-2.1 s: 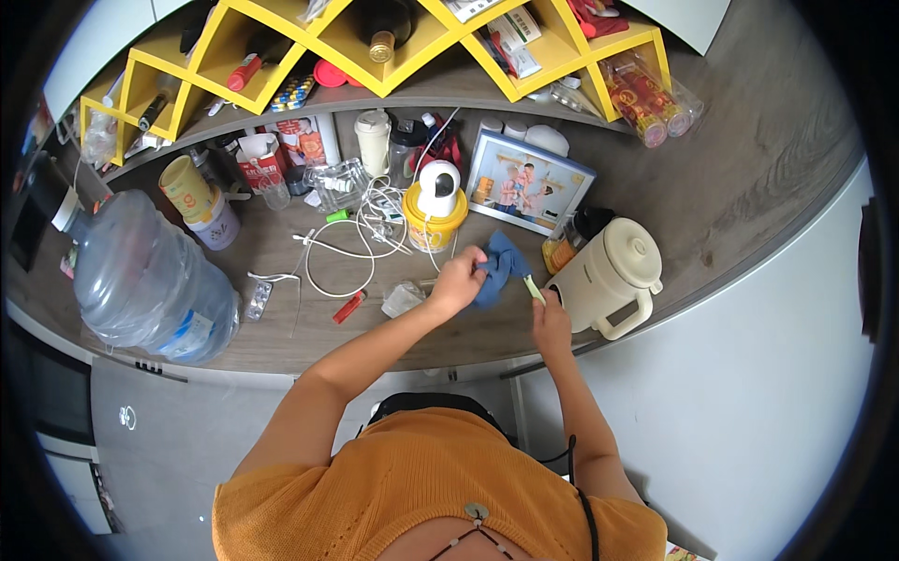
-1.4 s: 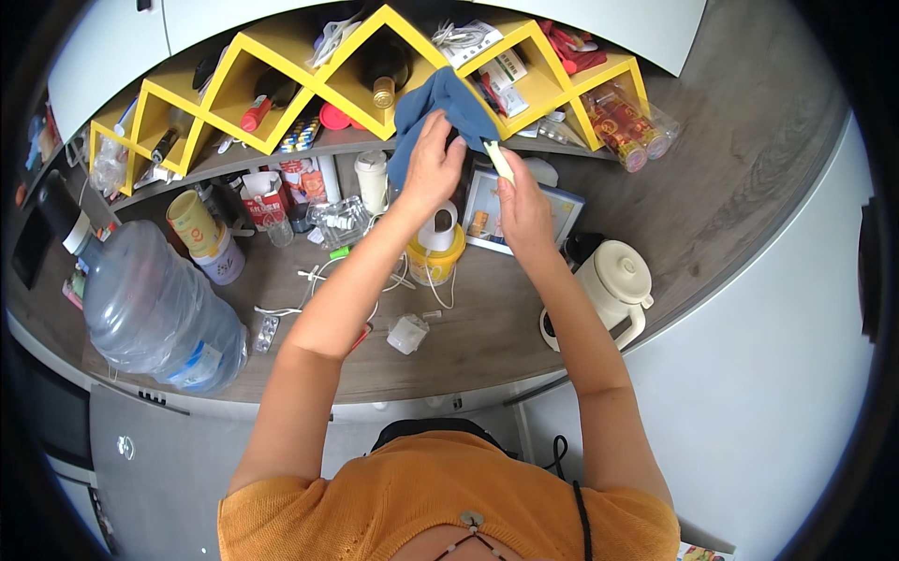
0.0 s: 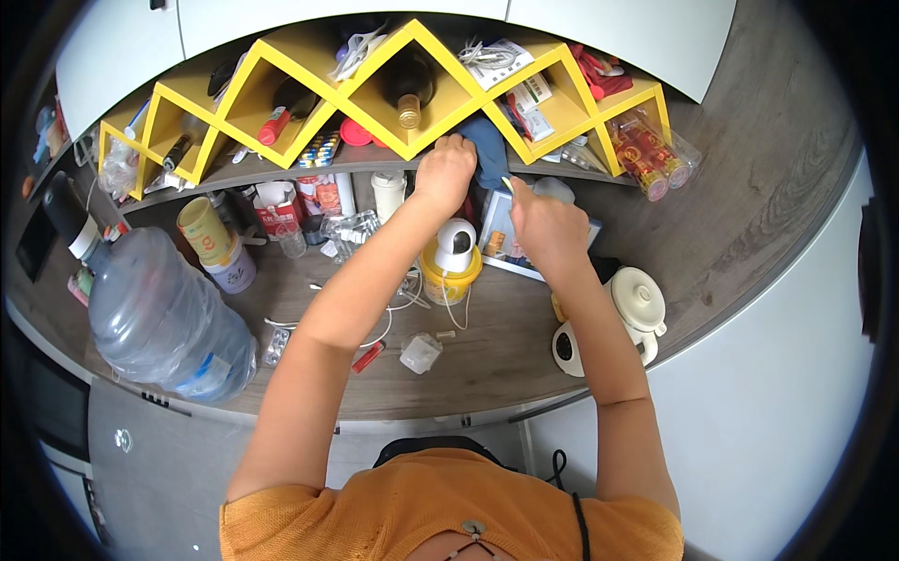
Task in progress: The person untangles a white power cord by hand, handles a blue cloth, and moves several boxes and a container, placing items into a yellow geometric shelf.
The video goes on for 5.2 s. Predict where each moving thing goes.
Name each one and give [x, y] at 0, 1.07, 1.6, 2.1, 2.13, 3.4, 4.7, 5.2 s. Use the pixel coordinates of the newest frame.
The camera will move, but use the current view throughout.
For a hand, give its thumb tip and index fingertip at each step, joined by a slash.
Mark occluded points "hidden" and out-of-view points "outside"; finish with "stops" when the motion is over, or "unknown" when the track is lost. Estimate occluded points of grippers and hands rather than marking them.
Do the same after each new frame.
knife with pale green handle: [507, 184] [449, 151] [502, 155] hidden hidden hidden [489, 131] [509, 161]
left hand: [457, 163]/[461, 154] [375, 253]/[388, 238] [367, 282]/[380, 269] [357, 284]/[368, 271] [357, 284]/[368, 271] [337, 315]/[348, 301] [383, 321]/[396, 309] [386, 329]/[399, 317]
right hand: [518, 204]/[519, 186] [462, 160]/[464, 160] [503, 172]/[505, 151] [458, 127]/[467, 123] [456, 127]/[465, 122] [479, 144]/[480, 147] [503, 154]/[499, 137] [524, 186]/[523, 171]

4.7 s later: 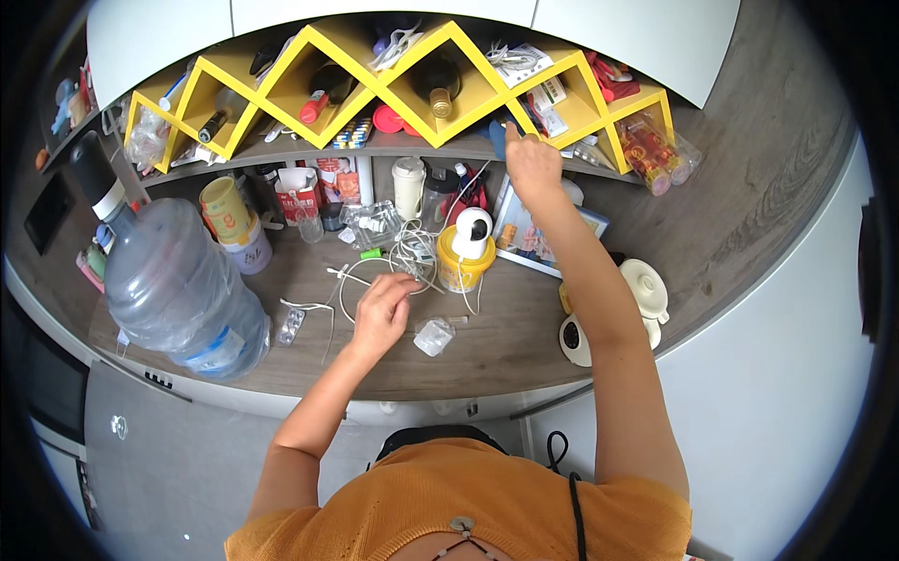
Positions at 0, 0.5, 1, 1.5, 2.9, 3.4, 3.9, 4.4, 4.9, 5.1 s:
blue cloth: [497, 137] [507, 145] [515, 147] [509, 142] [546, 332] [528, 309] [520, 310] stops
knife with pale green handle: [506, 126] [523, 154] [567, 232] [504, 178] [574, 284] [563, 286] [539, 330] stops
left hand: [402, 299]/[416, 286] [404, 308]/[417, 295] [383, 314]/[396, 303] [367, 317]/[378, 305] [390, 342]/[401, 333] [395, 343]/[404, 334] [387, 352]/[388, 341] [370, 356]/[363, 342] [368, 355]/[362, 347] [369, 355]/[366, 348]
right hand: [518, 148]/[514, 132] [537, 178]/[536, 164] [567, 249]/[576, 236] [511, 185]/[520, 157] [573, 291]/[571, 278] [558, 294]/[561, 277] [534, 340]/[538, 320] [464, 330]/[461, 320] stops

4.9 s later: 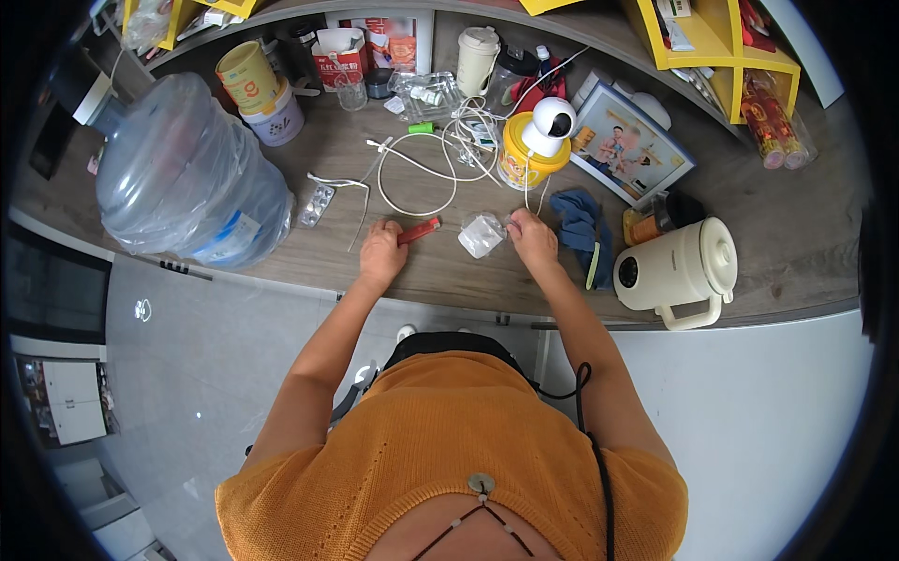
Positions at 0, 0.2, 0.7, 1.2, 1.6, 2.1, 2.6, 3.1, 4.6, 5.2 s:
slim red packet: [419, 230] [426, 229] [440, 229] [481, 201] [429, 177] [299, 42] outside outside stops
small clear tube: [506, 220] [516, 222] [524, 229] hidden hidden hidden [312, 26] hidden outside [432, 1]
left hand: [403, 242]/[398, 232] [404, 242]/[402, 234] [418, 233]/[419, 225] [456, 202]/[461, 189] [414, 183]/[416, 169] [305, 76]/[294, 56] [290, 76]/[287, 62] [293, 81]/[293, 71] [336, 100]/[339, 92] [398, 102]/[403, 94]
right hand: [509, 228]/[515, 219] [513, 228]/[518, 216] [532, 221]/[533, 217] [517, 203]/[513, 188] [468, 191]/[463, 168] [346, 72]/[343, 47] [329, 16]/[331, 1] [336, 5]/outside [373, 11]/outside [465, 18]/outside

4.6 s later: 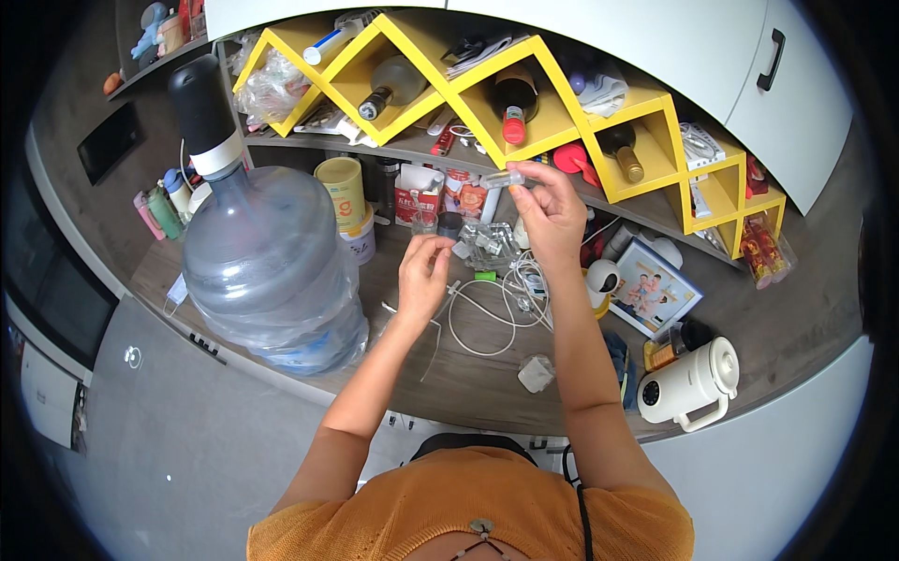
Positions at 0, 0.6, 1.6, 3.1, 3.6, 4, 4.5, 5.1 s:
small clear tube: [501, 178] [587, 222] [666, 224] hidden hidden hidden hidden hidden
clear plastic bag with white contents: [535, 373] [535, 373] [535, 373] [533, 372] [528, 363] [620, 285] [650, 201] [650, 191]
left hand: [447, 251]/[450, 244] [498, 263]/[503, 256] [538, 283]/[542, 279] [472, 370]/[473, 366] [466, 381]/[468, 376] [516, 331]/[519, 324] [574, 271]/[578, 264] [567, 282]/[569, 275]
right hand: [514, 193]/[515, 169] [598, 230]/[593, 188] [661, 234]/[668, 222] [555, 380]/[555, 370] [541, 368]/[544, 366] [634, 308]/[640, 301] [650, 226]/[653, 214] [636, 216]/[645, 202]

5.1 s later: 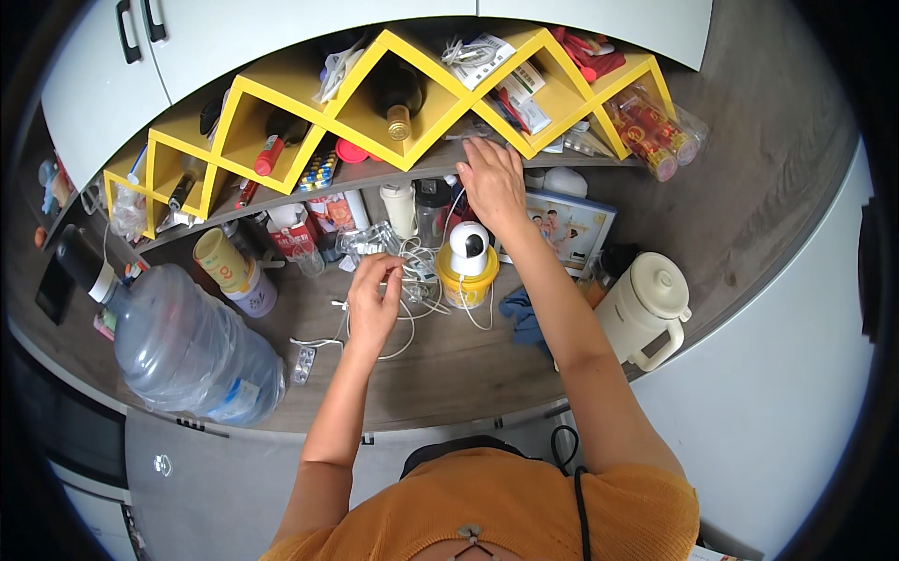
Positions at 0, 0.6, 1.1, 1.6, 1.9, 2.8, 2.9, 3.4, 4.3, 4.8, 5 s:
red pouch: hidden [511, 110] [511, 110] [506, 105] [501, 104] [540, 138] [524, 181] [450, 343] [433, 359] [422, 355] [409, 354]
narrow black sachet: hidden hidden hidden hidden hidden [573, 125] [557, 168] [456, 340] [418, 369] [404, 345] [398, 346]
pair of white sachets: hidden [532, 114] [524, 112] hidden hidden [512, 131] [494, 180] [478, 269] [458, 356] stops
left hand: [398, 270]/[399, 261] [446, 230]/[448, 221] [478, 156]/[476, 147] [478, 166]/[476, 156] [472, 173]/[471, 162] [479, 199]/[479, 191] [475, 210]/[477, 207] [418, 354]/[423, 353] [419, 360]/[415, 357] [401, 351]/[397, 343] [392, 349]/[390, 340]
right hand: [463, 167]/[470, 147] [553, 160]/[553, 146] [524, 137]/[538, 123] [505, 120]/[516, 111] [506, 117]/[511, 103] [565, 149]/[558, 145] [554, 190]/[547, 190] [470, 346]/[467, 334] [478, 369]/[471, 355] [488, 367]/[480, 356] [485, 369]/[477, 352]

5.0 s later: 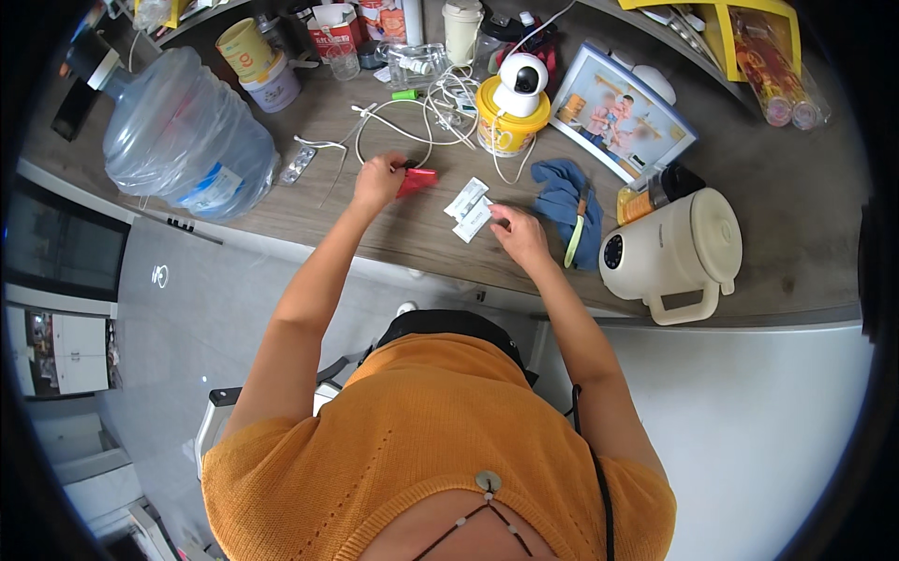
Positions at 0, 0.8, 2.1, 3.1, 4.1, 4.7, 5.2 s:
red pouch: [417, 181] [394, 188] stops
narrow black sachet: [406, 165] [369, 195] [369, 195] [369, 195] [369, 195] [369, 195] hidden
left hand: [400, 170]/[402, 161] [356, 224]/[363, 216] [415, 170]/[422, 161] [490, 48]/[501, 39] [477, 46]/[488, 40] [485, 57]/[495, 48] [493, 74]/[505, 66]
right hand: [493, 230]/[491, 208] [470, 227]/[468, 203] [621, 44]/[625, 26] outside outside outside outside

